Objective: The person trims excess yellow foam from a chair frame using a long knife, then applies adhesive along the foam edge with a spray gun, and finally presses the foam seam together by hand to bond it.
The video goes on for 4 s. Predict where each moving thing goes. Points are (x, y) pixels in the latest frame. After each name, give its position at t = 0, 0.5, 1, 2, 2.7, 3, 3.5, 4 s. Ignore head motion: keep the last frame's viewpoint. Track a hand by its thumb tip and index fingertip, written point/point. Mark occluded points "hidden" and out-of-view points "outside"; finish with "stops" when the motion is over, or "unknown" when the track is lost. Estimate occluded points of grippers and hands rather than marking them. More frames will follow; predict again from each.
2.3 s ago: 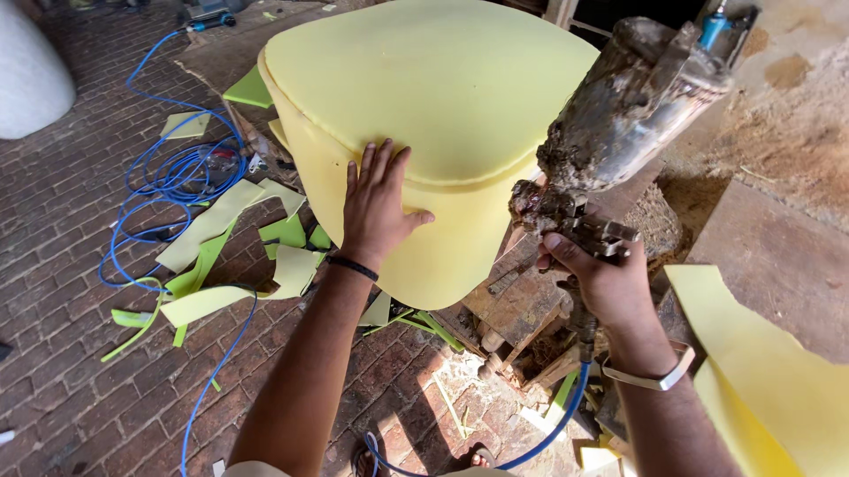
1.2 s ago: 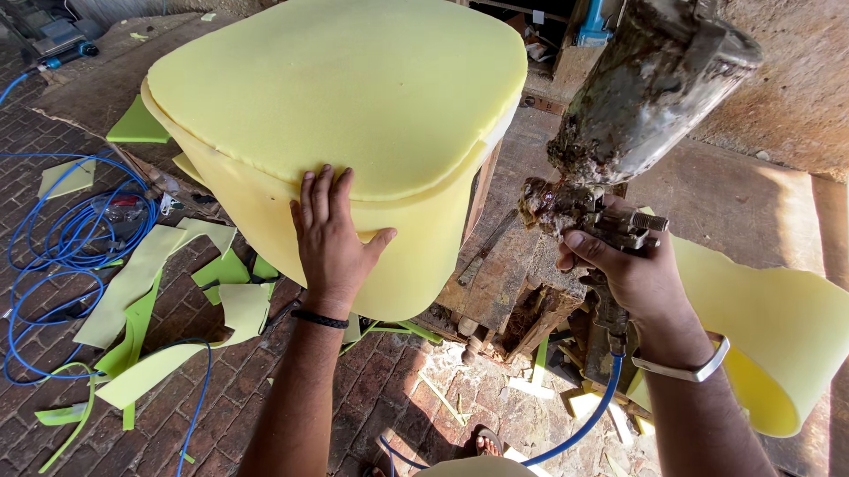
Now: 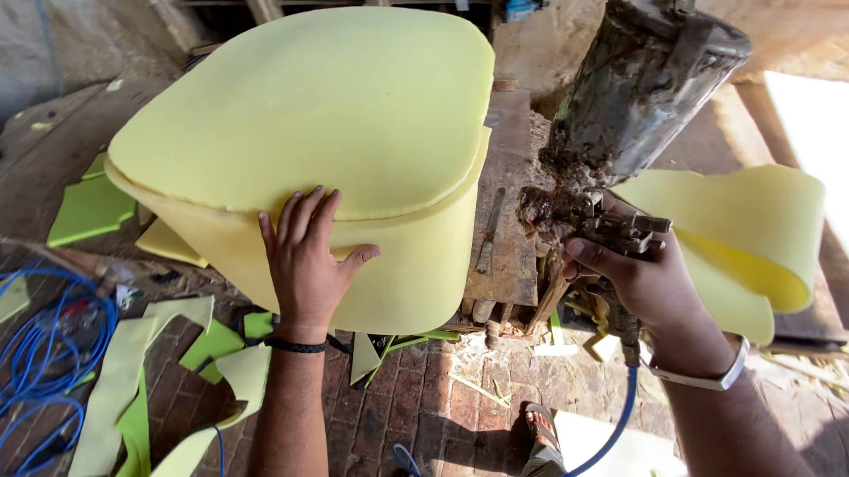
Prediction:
glue-crusted metal spray gun: (617, 159) (629, 186) (617, 226) (564, 266) (494, 291) (500, 309) (448, 289) (434, 297)
left hand: (379, 250)/(334, 194) (378, 243)/(350, 186) (361, 239)/(330, 177) (342, 227)/(326, 180) (317, 225)/(308, 179) (320, 225)/(315, 182) (314, 222)/(303, 170) (305, 223)/(302, 169)
right hand: (574, 244)/(580, 228) (572, 273)/(574, 254) (548, 312)/(557, 294) (483, 334)/(498, 313) (419, 336)/(441, 315) (430, 338)/(454, 326) (380, 336)/(401, 317) (372, 335)/(395, 320)

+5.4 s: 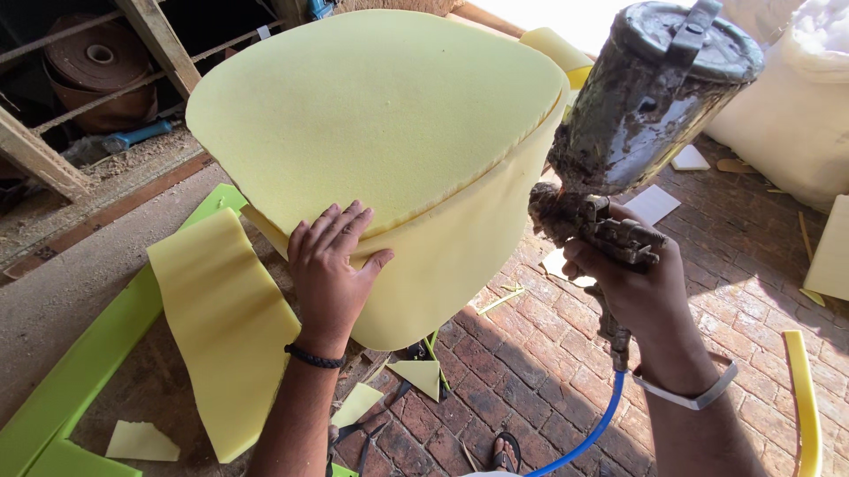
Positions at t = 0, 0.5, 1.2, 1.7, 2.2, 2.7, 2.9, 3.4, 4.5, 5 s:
glue-crusted metal spray gun: (626, 170) (631, 194) (645, 166) (663, 156) (661, 157) (702, 143) (693, 162) (626, 188) (652, 193) (682, 193)
left hand: (389, 253)/(367, 213) (370, 246)/(328, 220) (454, 231)/(410, 176) (451, 229)/(406, 176) (449, 230)/(402, 174) (444, 235)/(397, 181) (440, 232)/(390, 182) (466, 222)/(435, 164) (425, 211)/(388, 152) (427, 212)/(391, 151)
right hand: (575, 248)/(578, 222) (588, 270)/(586, 239) (600, 236)/(601, 215) (616, 225)/(617, 200) (618, 233)/(619, 216) (635, 215)/(640, 198) (634, 237)/(633, 209) (569, 253)/(573, 230) (593, 255)/(597, 232) (602, 246)/(612, 222)

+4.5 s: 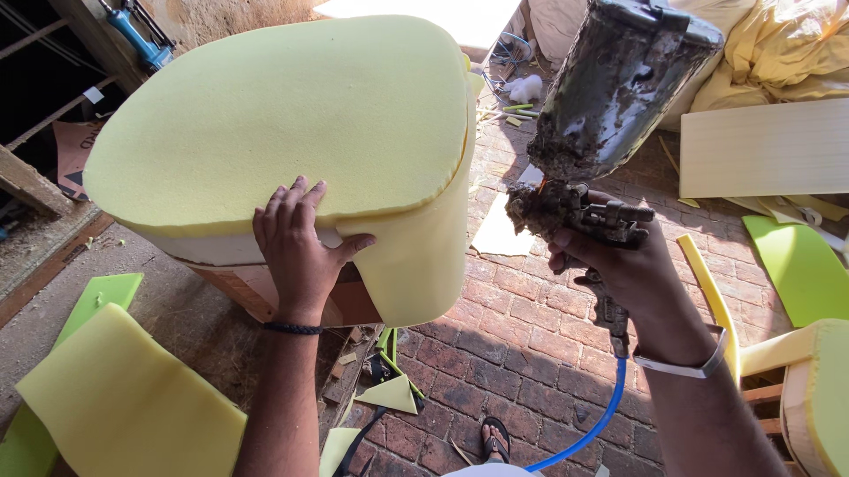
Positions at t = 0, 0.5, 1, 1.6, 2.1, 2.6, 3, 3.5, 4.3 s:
glue-crusted metal spray gun: (594, 159) (620, 152) (578, 183) (538, 203) (523, 199) (522, 198) (588, 196) (568, 194) (642, 162)
left hand: (378, 237)/(318, 187) (380, 238)/(322, 185) (366, 236)/(330, 187) (273, 230)/(285, 183) (267, 229)/(287, 182) (271, 229)/(289, 182) (268, 233)/(286, 187) (262, 232)/(284, 188) (504, 275)/(509, 278)
right hand: (561, 231)/(556, 208) (566, 220)/(566, 195) (538, 262)/(537, 241) (484, 283)/(490, 251) (471, 278)/(478, 241) (473, 283)/(475, 260) (528, 273)/(533, 247) (518, 276)/(521, 252) (607, 222)/(601, 198)

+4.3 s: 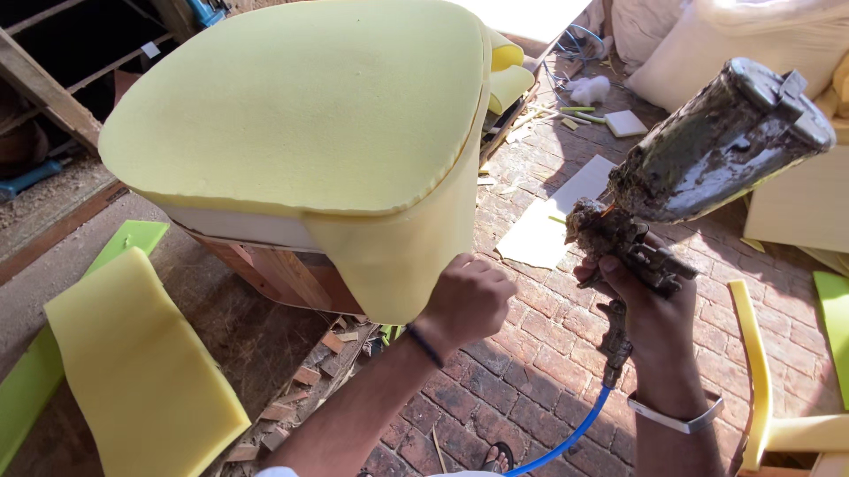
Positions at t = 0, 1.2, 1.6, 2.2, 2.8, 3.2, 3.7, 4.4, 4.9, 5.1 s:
glue-crusted metal spray gun: (657, 203) (635, 55) (554, 15) (477, 20) (403, 88) (415, 65) stops
left hand: (496, 295)/(501, 298) (527, 152)/(528, 147) (486, 169)/(481, 160) (423, 229)/(422, 230) (470, 223)/(462, 229) (520, 216)/(513, 223) (569, 248)/(565, 255) (508, 250)/(499, 258) (503, 183)/(500, 187) (517, 183)/(515, 189)
right hand: (606, 261)/(607, 233) (605, 108)/(602, 102) (543, 67)/(537, 65) (471, 77)/(463, 67) (406, 132)/(401, 124) (389, 141)/(375, 148) (350, 163)/(344, 186) (439, 171)/(424, 178) (471, 95)/(439, 70) (464, 88)/(448, 75)

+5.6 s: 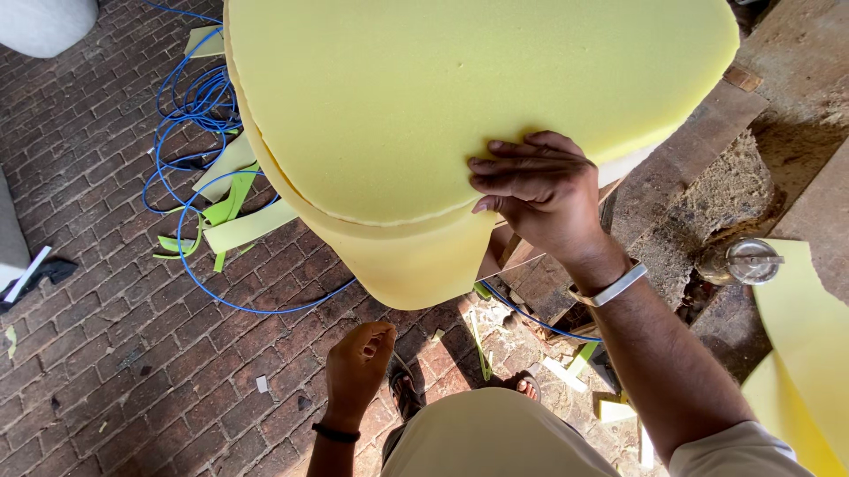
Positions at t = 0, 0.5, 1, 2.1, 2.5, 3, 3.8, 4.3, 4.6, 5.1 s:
left hand: (391, 333)/(389, 328) (390, 339)/(390, 329) (397, 346)/(396, 334) (383, 321)/(379, 303) (417, 266)/(371, 202) (430, 250)/(403, 193) (427, 249)/(398, 197) (428, 246)/(397, 195) stops
right hand: (473, 200)/(478, 189) (474, 200)/(474, 182) (467, 226)/(460, 187) (474, 226)/(470, 188) (469, 229)/(471, 179) (448, 246)/(453, 187) (451, 231)/(450, 209) (482, 198)/(476, 178) (486, 199)/(483, 177) (494, 197)/(498, 186)

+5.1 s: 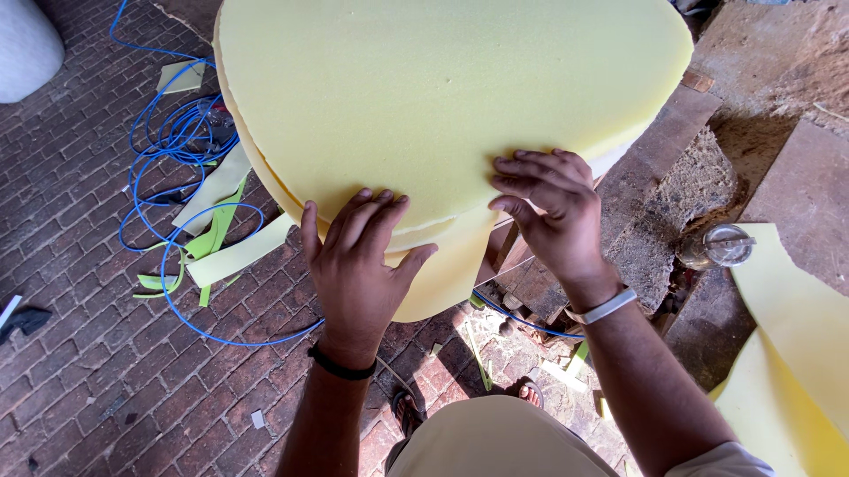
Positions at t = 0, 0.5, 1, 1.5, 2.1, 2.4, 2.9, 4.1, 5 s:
left hand: (431, 246)/(403, 202) (428, 242)/(397, 200) (432, 248)/(407, 202) (432, 244)/(401, 197) (424, 244)/(384, 184) stops
right hand: (490, 199)/(493, 188) (505, 195)/(502, 185) (446, 242)/(447, 201) (438, 224)/(439, 209) (447, 217)/(445, 198) (441, 212)/(443, 193) (473, 240)/(509, 183) (425, 232)/(427, 219) (431, 256)/(428, 206)

